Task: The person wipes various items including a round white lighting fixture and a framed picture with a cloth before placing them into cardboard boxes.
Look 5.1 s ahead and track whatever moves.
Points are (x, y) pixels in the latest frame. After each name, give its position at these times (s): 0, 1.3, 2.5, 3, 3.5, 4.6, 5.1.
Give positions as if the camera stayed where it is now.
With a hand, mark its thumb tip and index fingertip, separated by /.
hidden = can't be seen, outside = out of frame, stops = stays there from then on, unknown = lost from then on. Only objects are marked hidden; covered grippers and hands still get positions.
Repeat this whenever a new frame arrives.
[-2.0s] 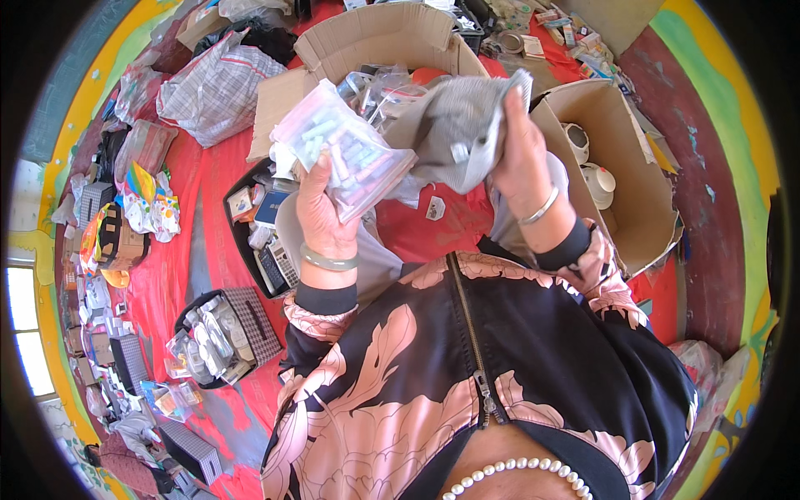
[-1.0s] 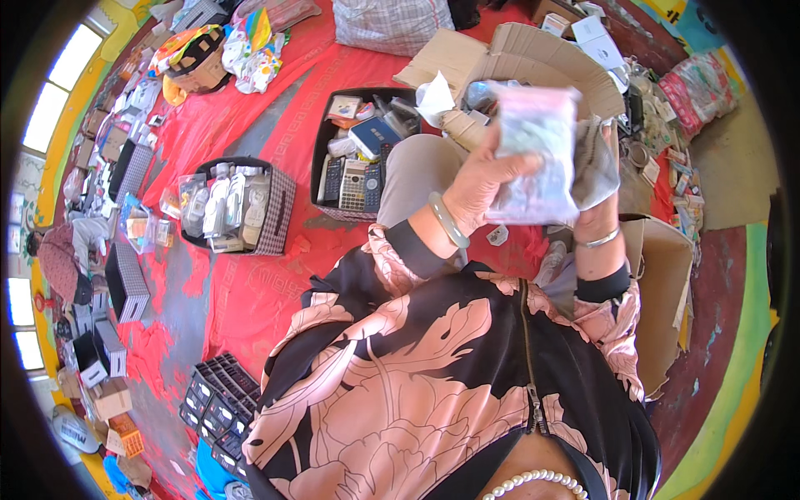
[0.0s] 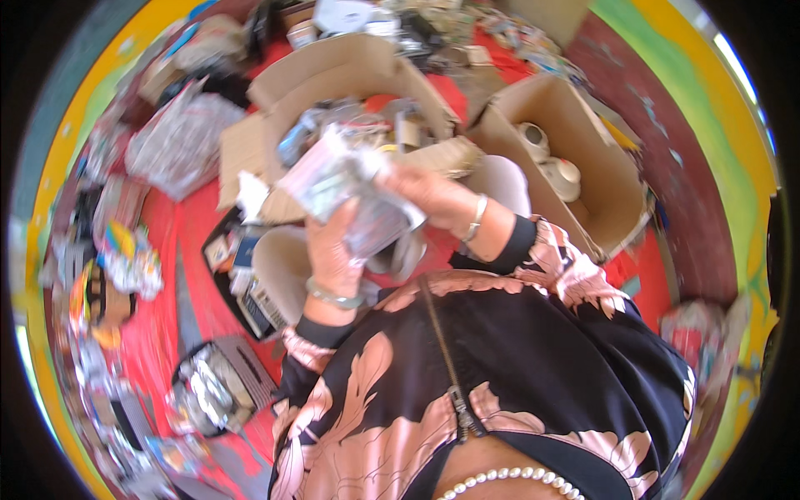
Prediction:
clear pink-edged pouch of small items: (350, 194) (448, 141) (579, 312) (620, 427) hidden hidden hidden
grey cleaning cloth: (369, 166) (489, 173) (550, 324) (592, 425) (559, 399) (578, 378) (599, 295)
left hand: (356, 206)/(346, 182) (437, 136)/(439, 126) (469, 172)/(471, 174) (458, 179)/(463, 178) (436, 190)/(440, 190) (417, 197)/(419, 200) (243, 101)/(250, 102)
right hand: (383, 192)/(368, 172) (483, 176)/(465, 155) (577, 328)/(573, 324) (604, 444)/(601, 439) (564, 413)/(558, 416) (578, 368)/(584, 371) (612, 281)/(620, 273)

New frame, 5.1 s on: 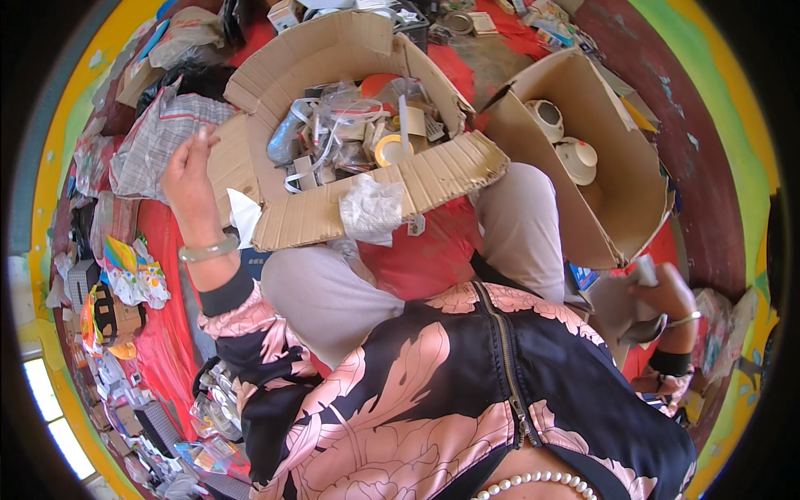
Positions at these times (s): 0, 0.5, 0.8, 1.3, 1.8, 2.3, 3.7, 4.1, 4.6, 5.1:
grey cleaning cloth: (619, 304) (361, 207) (364, 201) (366, 201) (375, 208) (383, 141) (423, 130) (431, 134) (434, 130) (427, 130)
blue picture frame: (288, 134) (288, 134) (296, 128) (294, 122) (256, 148) (269, 91) (333, 89) (347, 78) (353, 64) (366, 45)
clear plastic bag: (290, 127) (290, 127) (297, 121) (295, 115) (239, 131) (212, 117) (285, 98) (231, 115) (223, 117) (217, 128)
left hand: (204, 138)/(213, 135) (279, 130)/(271, 133) (282, 145)/(277, 145) (280, 137)/(277, 136) (216, 124)/(208, 124) (204, 148)/(206, 140) (260, 122)/(264, 112) (219, 139)/(220, 130) (198, 153)/(208, 136) (193, 170)/(199, 147)
right hand: (633, 291)/(641, 280) (374, 235)/(386, 229) (384, 221)/(387, 217) (373, 213)/(382, 215) (370, 206)/(387, 210) (397, 76)/(384, 98) (390, 89)/(386, 100) (413, 82)/(398, 86) (417, 80)/(404, 78) (430, 63)/(418, 62)

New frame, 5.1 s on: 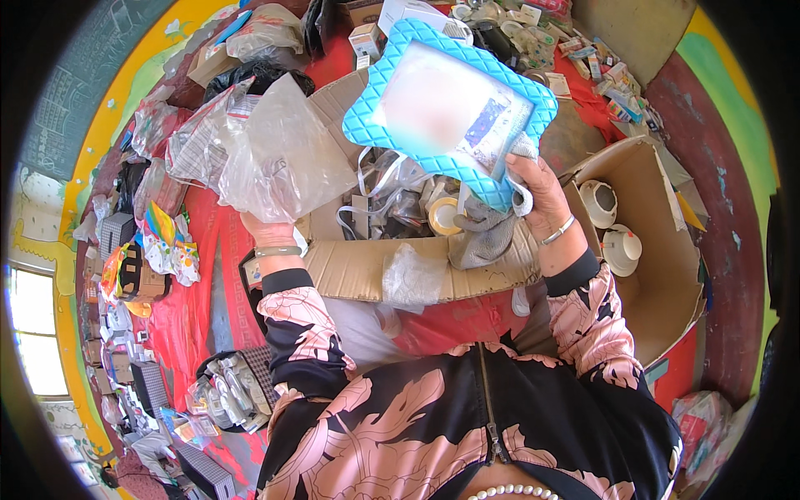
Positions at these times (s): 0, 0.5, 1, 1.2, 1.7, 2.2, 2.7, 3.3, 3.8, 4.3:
grey cleaning cloth: (490, 222) (491, 220) (483, 222) (481, 224) (484, 223) (488, 229) (488, 229) (491, 226) (510, 187) (506, 188)
blue picture frame: (450, 112) (444, 122) (427, 140) (424, 142) (439, 125) (443, 130) (455, 128) (475, 133) (525, 95) (530, 90)
clear plastic bag: (282, 156) (315, 168) (371, 225) (375, 226) (359, 194) (372, 194) (352, 192) (320, 176) (202, 169) (167, 322)
left hand: (250, 187)/(261, 165) (292, 178)/(291, 160) (315, 162)/(330, 171) (337, 176)/(332, 164) (326, 171)/(329, 170) (341, 161)/(347, 166) (328, 159)/(331, 170) (283, 164)/(287, 162) (157, 184)/(162, 177) (162, 375)/(157, 372)
right hand: (510, 154)/(499, 146) (498, 159)/(488, 146) (478, 175)/(470, 174) (474, 175)/(466, 174) (491, 163)/(483, 153) (494, 172)/(485, 166) (501, 164)/(493, 166) (505, 161)/(504, 167) (550, 133)/(540, 126) (553, 129)/(544, 122)

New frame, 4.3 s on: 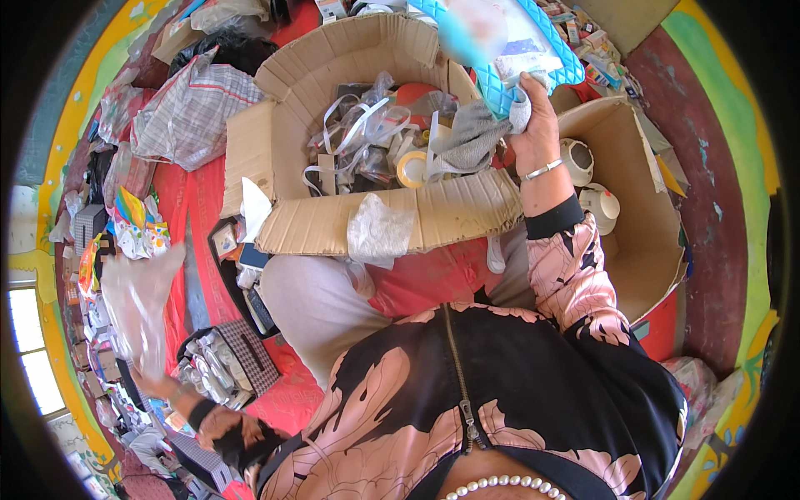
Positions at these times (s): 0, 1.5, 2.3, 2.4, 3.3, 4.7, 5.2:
grey cleaning cloth: (475, 135) (396, 185) (404, 215) (451, 173) (365, 117) (453, 74) (360, 97)
blue picture frame: (500, 37) (357, 49) (311, 98) (315, 97) (384, 111) (340, 98) (393, 109)
left hand: (141, 362)/(136, 361) (287, 104)/(341, 44) (261, 107)/(273, 85) (278, 110)/(286, 86) (343, 127)/(367, 93) (322, 157)/(320, 109) (376, 159)/(370, 118)
right hand: (525, 75)/(515, 69) (425, 93)/(397, 95) (405, 186)/(411, 185) (452, 92)/(432, 107) (357, 105)/(350, 85) outside (335, 125)/(304, 84)

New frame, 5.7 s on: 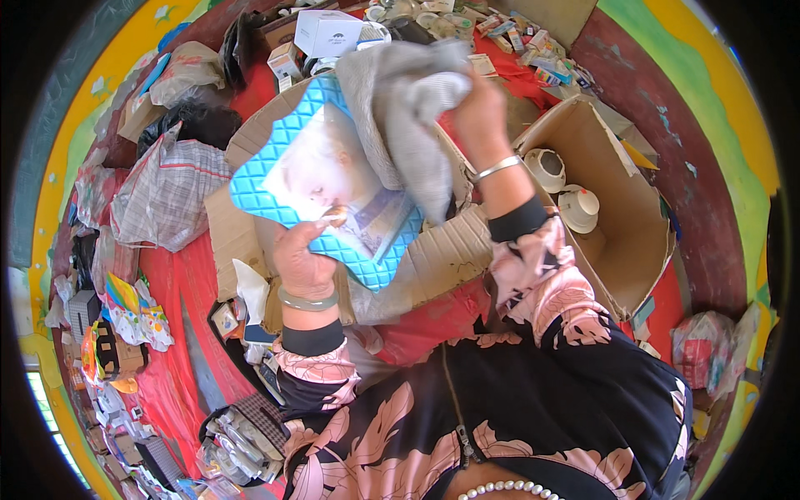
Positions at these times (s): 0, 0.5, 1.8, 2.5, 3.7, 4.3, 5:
grey cleaning cloth: (406, 112) (346, 155) (358, 179) (375, 133) (334, 210) (327, 205) (361, 171)
blue picture frame: (334, 181) (317, 175) (293, 175) (326, 185) (265, 173) (249, 187) (287, 160)
left hand: (320, 225)/(308, 176) (259, 202)/(292, 160) (231, 207)/(261, 159) (243, 208)/(264, 177) (198, 225)/(214, 179) (194, 234)/(204, 187) (209, 212)/(227, 172)
right hand: (453, 89)/(453, 64) (330, 229)/(298, 204) (351, 239)/(326, 213) (366, 139)/(375, 147) (319, 231)/(325, 214) (319, 216)/(329, 192) (362, 141)/(346, 132)

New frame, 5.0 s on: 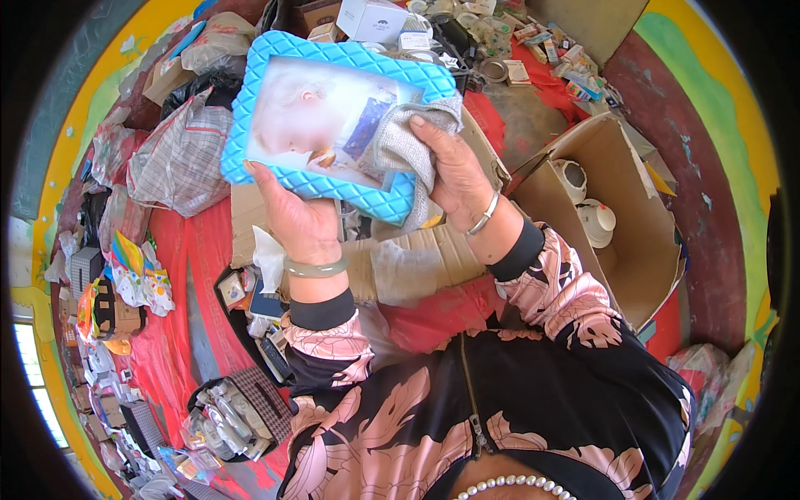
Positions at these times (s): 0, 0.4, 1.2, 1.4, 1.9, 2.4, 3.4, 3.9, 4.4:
grey cleaning cloth: (410, 147) (422, 132) (494, 99) (451, 97) (415, 105) (496, 96) (441, 96) (469, 112) (384, 138)
blue picture frame: (338, 125) (347, 110) (379, 142) (403, 153) (418, 189) (387, 146) (385, 159) (326, 139) (353, 124)
left hand: (249, 164)/(269, 131) (262, 163)/(309, 122) (356, 178)/(345, 137) (388, 189)/(369, 141) (404, 206)/(389, 160) (359, 189)/(345, 140) (355, 205)/(344, 153) (297, 185)/(285, 139) (295, 174)/(317, 148)
right hand: (417, 118)/(399, 109) (407, 172)/(398, 140) (530, 54)/(497, 56) (443, 92)/(440, 89) (387, 164)/(382, 135) (518, 73)/(504, 68) (442, 111)/(431, 83) (486, 96)/(475, 91) (351, 212)/(328, 165)

